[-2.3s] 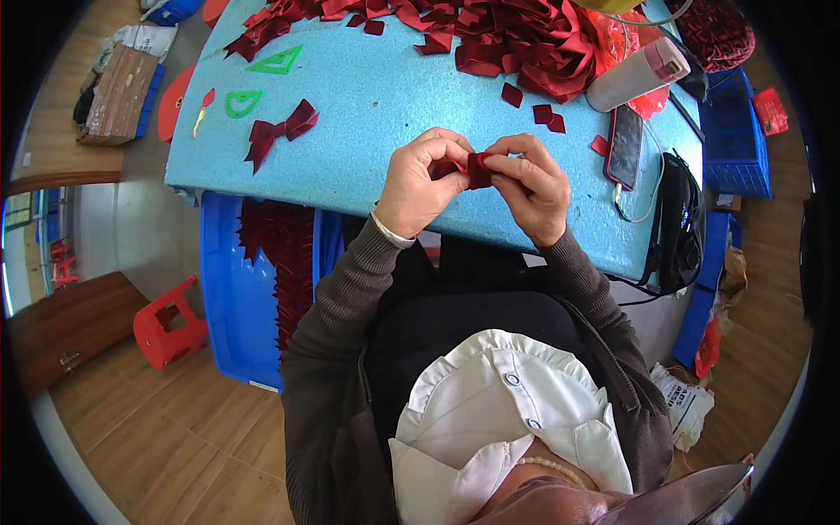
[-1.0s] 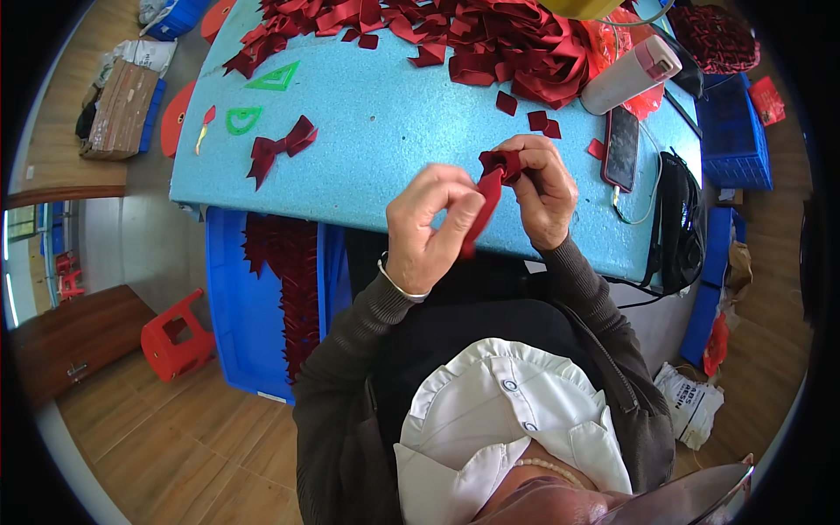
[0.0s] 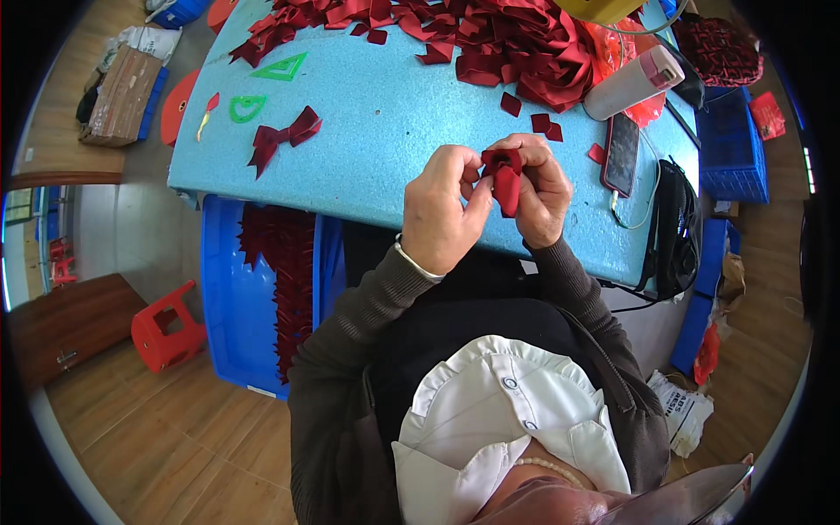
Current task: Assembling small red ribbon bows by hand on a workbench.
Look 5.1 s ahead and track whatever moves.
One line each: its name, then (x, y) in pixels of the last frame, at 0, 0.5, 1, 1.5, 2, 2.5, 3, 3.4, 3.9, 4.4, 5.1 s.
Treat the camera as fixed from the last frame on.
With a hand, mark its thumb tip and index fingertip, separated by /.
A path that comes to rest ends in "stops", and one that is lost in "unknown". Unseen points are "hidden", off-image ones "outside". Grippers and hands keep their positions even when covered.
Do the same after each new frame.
dark red ribbon bow: (504, 167) (508, 161) (544, 160) (614, 162) (583, 158) (592, 151) (608, 155) (598, 159) (565, 150) stops
left hand: (487, 181)/(480, 169) (491, 167)/(483, 162) (536, 161)/(539, 157) (593, 150)/(591, 144) (559, 152)/(556, 146) (582, 148)/(580, 135) (591, 148)/(593, 138) (586, 148)/(590, 138) (559, 148)/(546, 130) (554, 154)/(542, 135) (551, 126)/(551, 133)
right hand: (512, 169)/(508, 160) (516, 166)/(513, 156) (563, 173)/(555, 164) (627, 165)/(627, 162) (605, 157)/(603, 151) (606, 147)/(607, 140) (619, 148)/(620, 144) (615, 158)/(622, 151) (587, 151)/(594, 146) (586, 141)/(586, 142) (580, 148)/(585, 150)

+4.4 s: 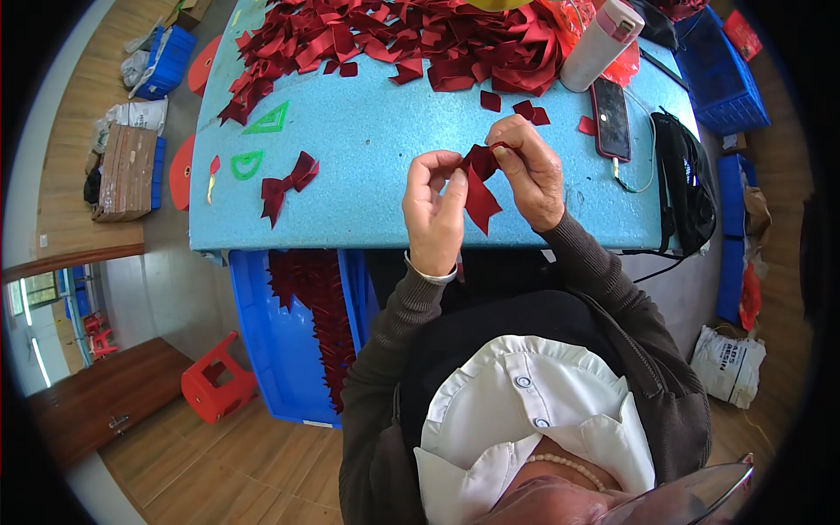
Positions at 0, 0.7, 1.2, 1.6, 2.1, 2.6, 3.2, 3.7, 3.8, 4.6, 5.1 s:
dark red ribbon bow: (480, 163) (479, 167) (486, 155) (470, 154) (476, 169) (488, 164) (486, 152) (496, 144) (501, 146) (500, 153) (503, 146)
left hand: (466, 175)/(452, 160) (462, 147)/(466, 152) (460, 133)/(456, 137) (440, 134)/(437, 133) (457, 155)/(461, 153) (470, 148)/(480, 148) (446, 141)/(459, 142) (491, 161)/(470, 149) (493, 163)/(479, 148) (482, 160)/(480, 149) (484, 134)/(493, 133)
right hand: (498, 149)/(499, 150) (494, 158)/(498, 159) (506, 134)/(502, 145) (491, 137)/(488, 147) (490, 149)/(494, 160) (501, 137)/(506, 148) (502, 126)/(493, 143) (512, 130)/(511, 135) (516, 132)/(515, 138) (516, 134)/(518, 144) (519, 125)/(511, 134)

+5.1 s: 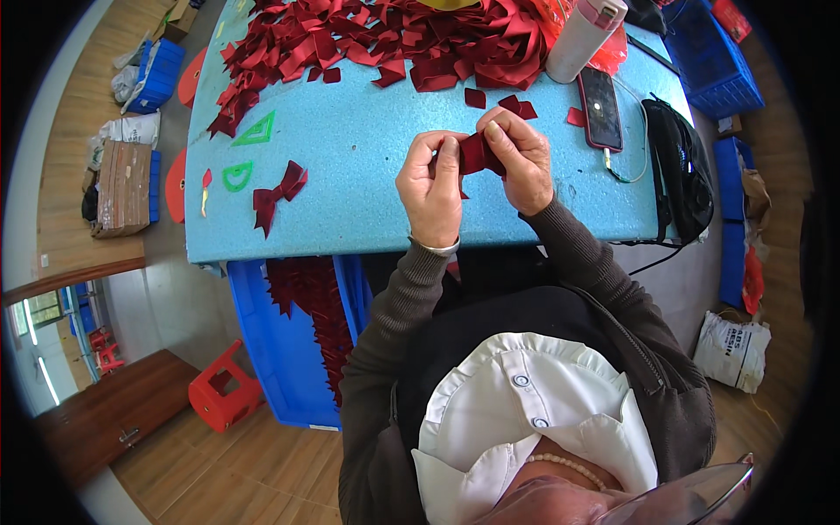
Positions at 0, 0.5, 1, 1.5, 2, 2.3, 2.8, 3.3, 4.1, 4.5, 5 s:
dark red ribbon bow: (472, 154) (459, 148) (426, 151) (431, 158) (431, 155) (397, 154) (439, 158) (461, 156) (468, 132) (472, 154) (465, 171)
left hand: (451, 142)/(462, 140) (433, 136)/(446, 136) (399, 146)/(411, 141) (403, 152)/(415, 148) (403, 149)/(415, 145) (376, 149)/(386, 145) (415, 150)/(417, 144) (440, 147)/(439, 139) (432, 155)/(434, 152) (446, 188)/(438, 179) (444, 202)/(433, 186)
right hand: (489, 129)/(482, 139) (482, 121)/(473, 137) (471, 143)/(468, 140) (451, 173)/(448, 174) (449, 175)/(453, 171) (476, 173)/(480, 165) (468, 167)/(468, 133) (486, 146)/(479, 112) (492, 126)/(480, 119) (489, 143)/(476, 136) (481, 162)/(466, 149)

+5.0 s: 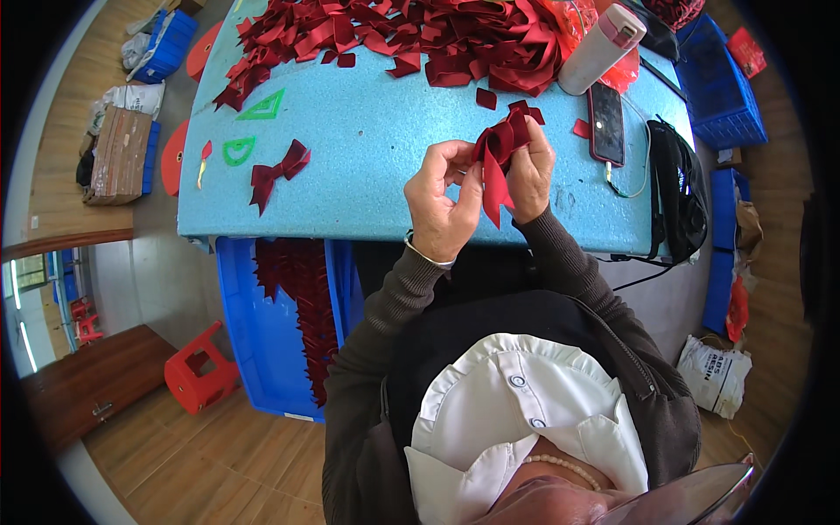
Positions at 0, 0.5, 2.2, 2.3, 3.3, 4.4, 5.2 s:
dark red ribbon bow: (500, 142) (505, 145) (445, 171) (445, 171) (460, 182) (480, 166) (475, 166)
left hand: (481, 165)/(471, 149) (488, 174)/(478, 149) (414, 187)/(405, 182) (414, 189)/(406, 184) (434, 189)/(433, 182) (451, 186)/(443, 176) (455, 176)/(446, 169)
right hand: (513, 138)/(500, 123) (513, 144)/(501, 125) (469, 158)/(455, 154) (469, 158)/(456, 153) (481, 171)/(470, 161) (486, 169)/(475, 153) (476, 166)/(470, 152)

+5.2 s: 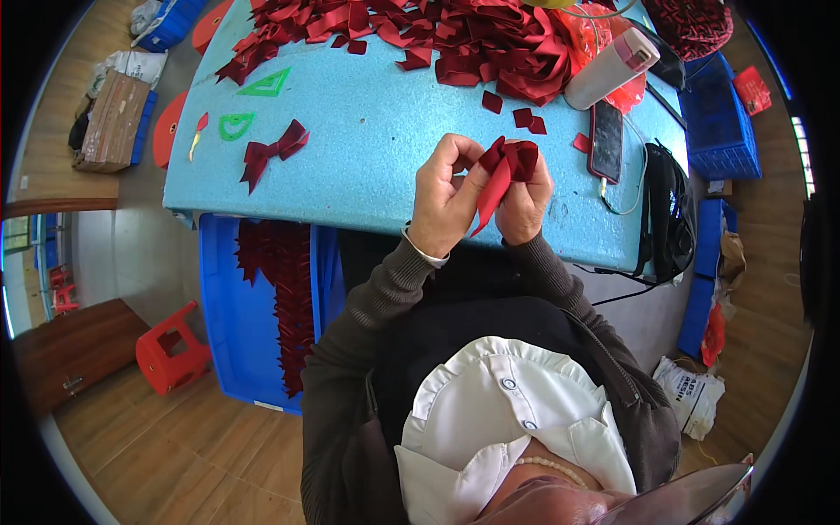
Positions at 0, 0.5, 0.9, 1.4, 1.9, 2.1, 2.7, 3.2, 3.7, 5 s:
dark red ribbon bow: (508, 161) (471, 235) (426, 317) (277, 350) (278, 348) (282, 351) (286, 306) (513, 156) (582, 129) outside
left hand: (489, 168)/(480, 160) (437, 238)/(434, 221) (391, 322)/(374, 312) (255, 355)/(246, 353) (257, 342)/(249, 339) (267, 347)/(254, 337) (268, 306)/(265, 291) (483, 153)/(508, 123) (551, 96)/(557, 96) unknown
right hand: (506, 163)/(502, 147) (471, 225)/(483, 201) (448, 302)/(451, 283) (293, 337)/(289, 321) (288, 339)/(283, 326) (292, 347)/(284, 338) (317, 297)/(287, 289) (527, 158)/(530, 133) (611, 138)/(604, 119) (714, 489)/(734, 483)

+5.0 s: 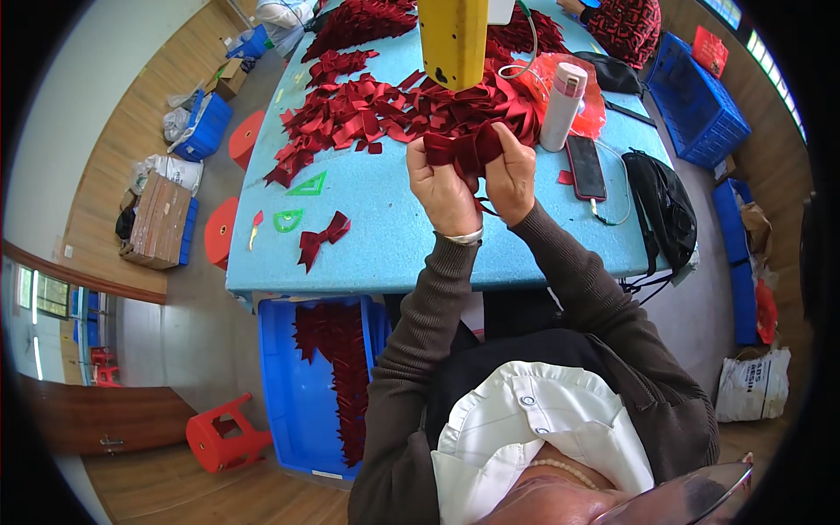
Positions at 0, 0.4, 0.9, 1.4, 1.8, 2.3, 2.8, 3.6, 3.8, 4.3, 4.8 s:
dark red ribbon bow: (463, 151) (477, 141) (479, 142) (474, 130) (476, 122) (478, 120) (468, 117) (456, 129) (466, 129) (479, 126) (472, 127)
left hand: (437, 138)/(444, 140) (454, 125)/(465, 128) (458, 129)/(472, 132) (454, 116)/(464, 118) (462, 115)/(468, 116) (462, 108)/(469, 113) (450, 106)/(456, 109) (443, 123)/(447, 122) (452, 124)/(455, 123) (466, 119)/(467, 119) (456, 116)/(460, 119)
right hand: (485, 144)/(477, 132) (497, 131)/(488, 120) (503, 131)/(492, 119) (488, 119)/(482, 113) (490, 114)/(486, 108) (495, 114)/(491, 110) (486, 113)/(482, 103) (487, 123)/(480, 112) (507, 141)/(505, 128) (481, 139)/(476, 131) (486, 168)/(481, 162)

